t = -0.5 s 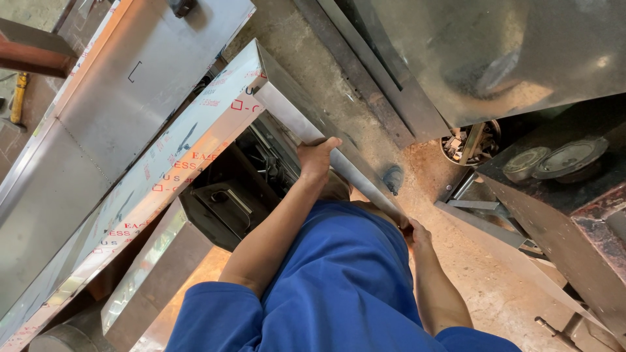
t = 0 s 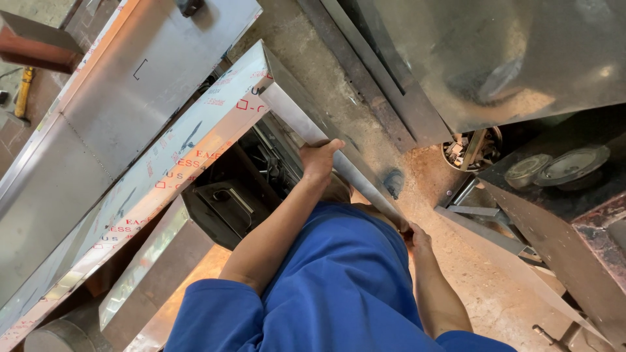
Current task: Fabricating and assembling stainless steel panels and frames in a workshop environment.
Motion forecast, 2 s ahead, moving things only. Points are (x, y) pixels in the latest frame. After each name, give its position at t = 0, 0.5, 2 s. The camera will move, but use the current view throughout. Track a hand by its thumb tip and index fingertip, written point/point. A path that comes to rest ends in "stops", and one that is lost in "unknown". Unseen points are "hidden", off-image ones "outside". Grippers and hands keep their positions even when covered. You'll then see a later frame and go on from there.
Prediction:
left hand: (341, 142)/(334, 139) (342, 141)/(337, 141) (353, 146)/(351, 145)
right hand: (410, 220)/(405, 223) (414, 222)/(409, 224) (423, 232)/(420, 236)

